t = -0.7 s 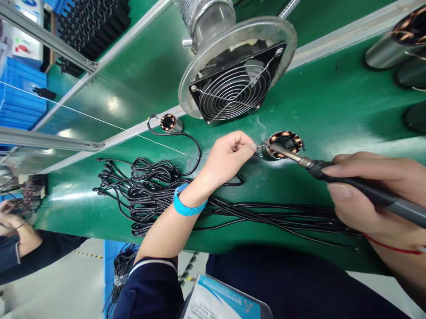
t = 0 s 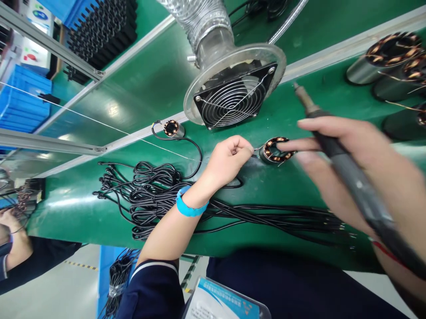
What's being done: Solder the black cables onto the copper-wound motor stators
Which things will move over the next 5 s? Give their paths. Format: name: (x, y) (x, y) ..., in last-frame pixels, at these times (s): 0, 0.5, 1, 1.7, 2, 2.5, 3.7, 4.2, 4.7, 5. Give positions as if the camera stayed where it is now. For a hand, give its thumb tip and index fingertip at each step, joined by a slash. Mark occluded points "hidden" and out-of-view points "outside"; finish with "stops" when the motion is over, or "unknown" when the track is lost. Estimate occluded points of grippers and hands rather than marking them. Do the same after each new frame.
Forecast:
soldering iron: (319, 166) (300, 153) (304, 156) (309, 153) (362, 178) (348, 199) (311, 163) (308, 161) (305, 164) (303, 154)
black cable: (237, 185) (239, 185) (244, 164) (242, 191) (243, 192) (244, 191) (244, 191) (249, 169) (244, 196) (243, 195)
thin silver solder wire: (126, 134) (114, 135) (116, 137) (128, 142) (135, 144) (148, 148) (142, 144) (140, 124) (139, 119) (140, 125)
left hand: (252, 149)/(250, 154) (252, 149)/(250, 153) (256, 157)/(255, 164) (254, 156)/(252, 161) (257, 157)/(255, 161) (257, 155)/(254, 160) (258, 155)/(257, 160) (267, 156)/(268, 161) (252, 159)/(260, 165) (250, 158)/(255, 161)

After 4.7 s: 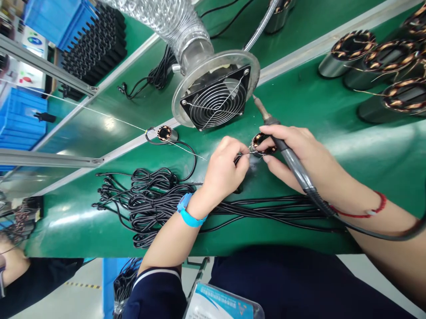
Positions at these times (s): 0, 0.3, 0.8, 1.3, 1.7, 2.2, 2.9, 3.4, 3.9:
soldering iron: (288, 153) (285, 144) (331, 181) (328, 187) (328, 178) (294, 147) (282, 149) (285, 157) (283, 160)
copper-wound motor stator: (264, 144) (262, 143) (265, 143) (265, 143) (265, 143) (265, 143) (261, 145) (267, 156) (266, 158)
thin silver solder wire: (130, 125) (132, 131) (139, 147) (146, 148) (145, 149) (144, 148) (131, 149) stops
left hand: (241, 154)/(248, 159) (240, 154)/(244, 156) (246, 159)/(247, 159) (245, 157)/(245, 159) (245, 156)/(246, 159) (245, 157)/(246, 158) (254, 157)/(247, 157) (255, 154)/(242, 157) (247, 153)/(246, 161)
right hand: (264, 154)/(254, 131) (262, 144)/(256, 119) (303, 176)/(302, 167) (299, 181)/(294, 181) (295, 175)/(292, 163) (269, 148)/(262, 122) (263, 153)/(255, 124) (263, 161)/(256, 136) (262, 156)/(253, 141)

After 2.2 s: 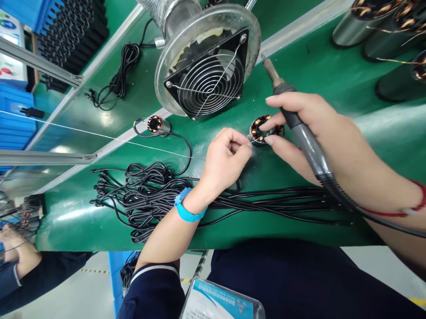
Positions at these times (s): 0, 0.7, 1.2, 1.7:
soldering iron: (301, 133) (286, 136) (289, 145) (287, 149)
copper-wound motor stator: (266, 130) (261, 133) (267, 145) (267, 147)
thin silver solder wire: (123, 141) (105, 144) stops
left hand: (243, 147)/(244, 148) (253, 147)/(245, 147) (254, 143)/(239, 148) (245, 142)/(243, 152)
right hand: (271, 135)/(262, 104) (263, 142)/(254, 107) (263, 151)/(255, 121) (262, 145)/(251, 128)

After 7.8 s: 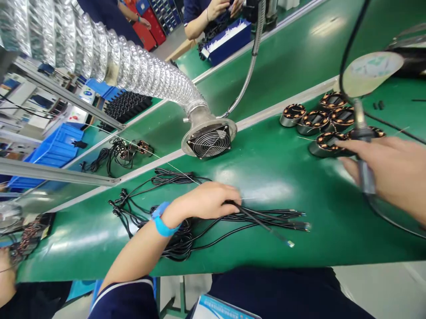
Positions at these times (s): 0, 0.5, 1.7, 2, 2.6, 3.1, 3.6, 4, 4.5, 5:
soldering iron: hidden (279, 190) (271, 182) (275, 180) (319, 167) (329, 170) (307, 179) (296, 177) (279, 182) (292, 192)
copper-wound motor stator: (288, 165) (261, 178) (256, 180) (259, 177) stops
thin silver solder wire: (163, 160) (163, 160) (163, 160) (163, 160) (163, 160) (163, 160) (163, 160) (148, 165) (141, 168) (146, 157)
left hand: (234, 205)/(235, 207) (235, 175)/(236, 181) (248, 172)/(244, 181) (252, 186)/(250, 194) (252, 197)/(252, 201) (250, 192)/(244, 195) (250, 180)/(245, 180) (264, 186)/(255, 179) (254, 189)/(246, 194) (237, 173)/(237, 176)

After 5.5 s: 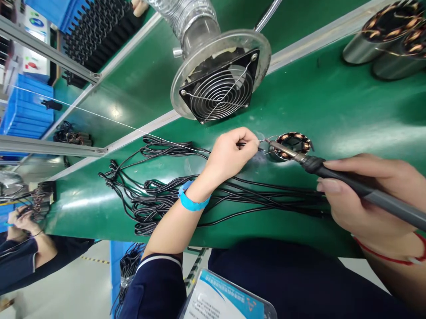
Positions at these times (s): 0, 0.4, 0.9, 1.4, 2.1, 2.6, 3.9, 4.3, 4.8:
soldering iron: (349, 183) (358, 184) (349, 186) (354, 182) (322, 156) (311, 153) (298, 149) (356, 180) (306, 164)
thin silver solder wire: (133, 128) (134, 128) (137, 128) (139, 129) (130, 127) (124, 126) (126, 144) (132, 143) (136, 144)
left hand: (254, 143)/(254, 149) (252, 143)/(255, 149) (253, 143)/(254, 149) (252, 143)/(255, 149) (253, 142)/(256, 148) (254, 141)/(255, 145) (254, 152)/(253, 157) (252, 158)/(253, 164) (250, 154)/(250, 160)
right hand: (314, 173)/(320, 168) (318, 174)/(322, 169) (311, 176)/(316, 171) (314, 176)/(320, 168) (282, 154)/(284, 116) (276, 151)/(285, 120) (273, 145)/(267, 122) (320, 171)/(324, 151) (274, 155)/(272, 132)

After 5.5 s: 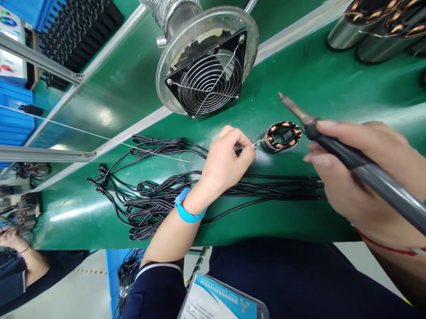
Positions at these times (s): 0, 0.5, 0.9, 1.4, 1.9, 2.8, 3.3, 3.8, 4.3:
soldering iron: (346, 154) (345, 183) (342, 184) (332, 165) (309, 151) (305, 146) (307, 144) (334, 145) (336, 183)
copper-wound motor stator: (282, 136) (282, 136) (282, 136) (282, 136) (279, 136) (278, 136) (273, 137) (271, 134) (271, 134)
thin silver solder wire: (123, 144) (129, 145) (132, 146) (132, 146) (129, 144) (132, 131) (124, 139) (125, 139) (136, 141)
left hand: (246, 147)/(247, 152) (245, 146)/(247, 152) (245, 144)/(247, 150) (247, 144)/(248, 151) (247, 144)/(249, 150) (255, 148)/(261, 148) (244, 145)/(251, 150) (240, 145)/(246, 149) (241, 144)/(246, 149)
right hand: (308, 152)/(313, 122) (303, 171)/(302, 169) (302, 172)/(299, 170) (296, 161)/(294, 134) (275, 146)/(271, 116) (270, 145)/(274, 112) (274, 138)/(262, 119) (291, 141)/(287, 110) (304, 172)/(299, 169)

